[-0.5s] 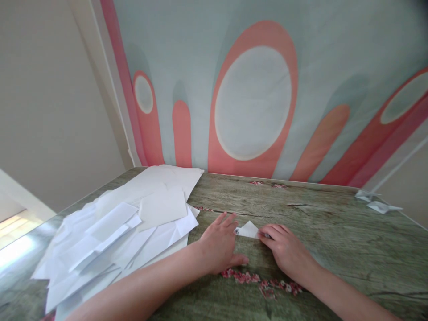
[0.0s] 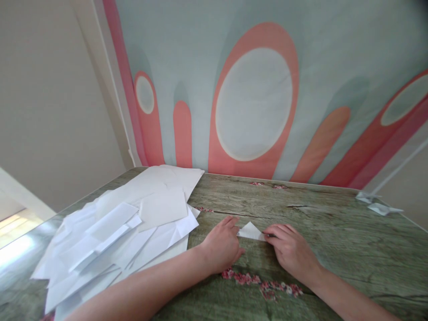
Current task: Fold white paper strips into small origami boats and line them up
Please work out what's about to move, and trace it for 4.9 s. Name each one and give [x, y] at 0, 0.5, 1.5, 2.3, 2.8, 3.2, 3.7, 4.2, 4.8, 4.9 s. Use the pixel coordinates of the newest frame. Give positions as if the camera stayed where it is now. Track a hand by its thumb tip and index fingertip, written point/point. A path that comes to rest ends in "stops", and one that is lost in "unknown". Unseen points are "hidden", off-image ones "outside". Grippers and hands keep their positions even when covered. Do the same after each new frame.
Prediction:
small folded white origami paper: [250, 232] [251, 232] [253, 236] [251, 237] [252, 241] [253, 244] [252, 231] [248, 232] [252, 231] [253, 230]
left hand: [246, 254]/[238, 242] [243, 240]/[237, 238] [247, 241]/[247, 239] [243, 234]/[249, 237] [246, 239]/[250, 242] [249, 244]/[253, 245] [235, 219]/[240, 214] [244, 222]/[243, 227] [243, 222]/[247, 217] [238, 218]/[246, 217]
right hand: [272, 238]/[264, 245] [263, 240]/[261, 235] [266, 241]/[263, 241] [262, 244]/[259, 234] [262, 246]/[257, 243] [261, 247]/[256, 241] [263, 241]/[258, 237] [261, 243]/[253, 232] [265, 232]/[260, 228] [266, 231]/[261, 228]

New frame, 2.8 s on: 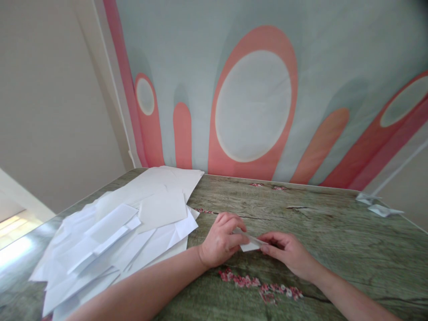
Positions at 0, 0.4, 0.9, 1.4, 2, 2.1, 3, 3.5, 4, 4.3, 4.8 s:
small folded white origami paper: [251, 243] [253, 246] [252, 233] [248, 234] [252, 232] stops
left hand: [246, 241]/[250, 243] [249, 246]/[252, 247] [234, 220]/[239, 216] [243, 224]/[243, 228] [243, 223]/[247, 219] [238, 219]/[246, 218] [245, 226]/[251, 224] [246, 225]/[246, 224] [245, 227]/[240, 229] [246, 228]/[237, 231] [243, 224]/[238, 231]
right hand: [262, 248]/[256, 245] [260, 249]/[256, 243] [263, 243]/[257, 239] [260, 245]/[253, 234] [265, 233]/[260, 230] [266, 233]/[261, 230] [265, 233]/[261, 231] [265, 235]/[260, 231] [266, 234]/[262, 228] [267, 233]/[262, 228] [267, 231]/[262, 224]

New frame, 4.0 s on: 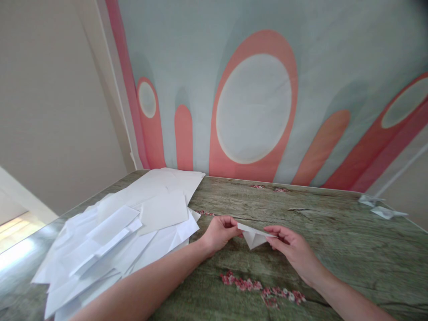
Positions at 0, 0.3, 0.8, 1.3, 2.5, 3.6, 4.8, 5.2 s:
small folded white origami paper: [254, 236] [255, 237] [255, 235] [254, 236] [255, 249] stops
left hand: [246, 229]/[242, 231] [247, 230]/[239, 234] [245, 226]/[240, 233] [247, 229]/[244, 223] [247, 244]/[256, 244] [244, 253]/[255, 247] [245, 251]/[242, 252] [245, 254]/[242, 255]
right hand: [268, 236]/[263, 231] [268, 236]/[264, 230] [269, 233]/[264, 226] [269, 233]/[265, 227] [267, 244]/[258, 246] [261, 248]/[255, 248] [276, 254]/[265, 253] [270, 257]/[266, 254]

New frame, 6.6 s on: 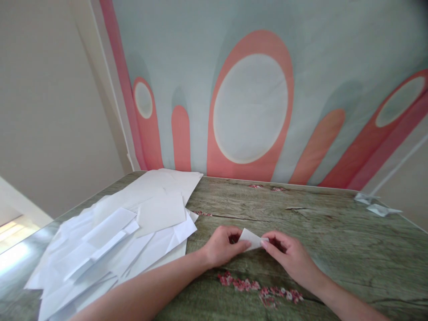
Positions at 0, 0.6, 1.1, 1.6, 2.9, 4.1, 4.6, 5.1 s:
small folded white origami paper: [250, 240] [249, 240] [250, 244] [250, 244] [253, 229] [255, 228] [254, 231] [253, 232]
left hand: [250, 245]/[248, 247] [252, 243]/[250, 247] [252, 247]/[247, 253] [251, 248]/[245, 254] [238, 219]/[247, 226] [240, 232]/[246, 225] [239, 235]/[246, 231] [239, 229]/[245, 230]
right hand: [263, 243]/[261, 245] [269, 238]/[259, 238] [265, 238]/[261, 248] [264, 245]/[258, 248] [267, 233]/[263, 236] [267, 235]/[263, 236] [268, 234]/[262, 228] [267, 238]/[261, 234]

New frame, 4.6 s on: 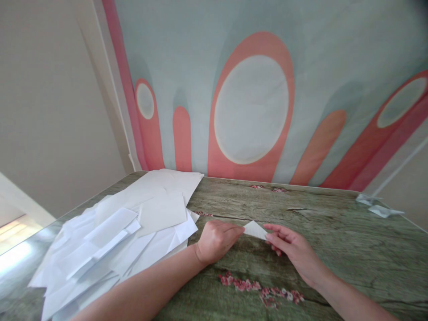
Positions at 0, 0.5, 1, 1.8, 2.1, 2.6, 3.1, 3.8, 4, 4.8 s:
small folded white origami paper: [255, 231] [254, 232] [255, 237] [256, 236] [258, 237] [258, 238] [261, 238] [260, 245] [259, 252] [257, 252]
left hand: [239, 236]/[247, 231] [240, 229]/[246, 230] [246, 233]/[243, 226] [245, 231]/[244, 222] [249, 237]/[246, 229] [247, 234]/[246, 228] [250, 239]/[249, 232] [254, 243]/[259, 239] [261, 259]/[270, 250] [263, 269]/[260, 241]
right hand: [268, 235]/[263, 228] [268, 238]/[262, 235] [268, 234]/[263, 235] [269, 231]/[266, 233] [268, 233]/[265, 229] [270, 232]/[267, 238] [274, 228]/[267, 229] [272, 232]/[263, 233] [269, 236]/[260, 242] [260, 254]/[255, 239]

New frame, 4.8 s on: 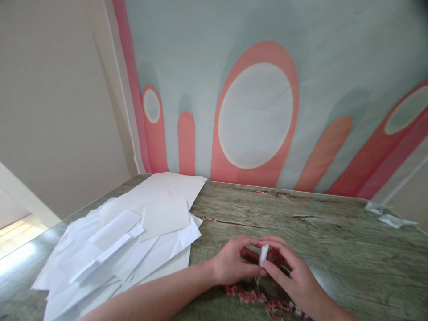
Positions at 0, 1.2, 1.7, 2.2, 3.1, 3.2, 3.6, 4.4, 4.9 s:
left hand: [269, 279]/[265, 249] [251, 261]/[259, 235] [249, 262]/[263, 249] [257, 270]/[263, 250] [264, 288]/[263, 249] [263, 289]/[262, 248] [263, 287]/[268, 256] [264, 296]/[271, 258] [265, 301]/[268, 255]
right hand: [266, 263]/[260, 246] [275, 261]/[256, 247] [274, 267]/[257, 255] [276, 269]/[258, 257] [286, 281]/[265, 263] [286, 280]/[265, 263] [287, 281]/[265, 263] [280, 272]/[267, 256] [272, 266]/[264, 263]

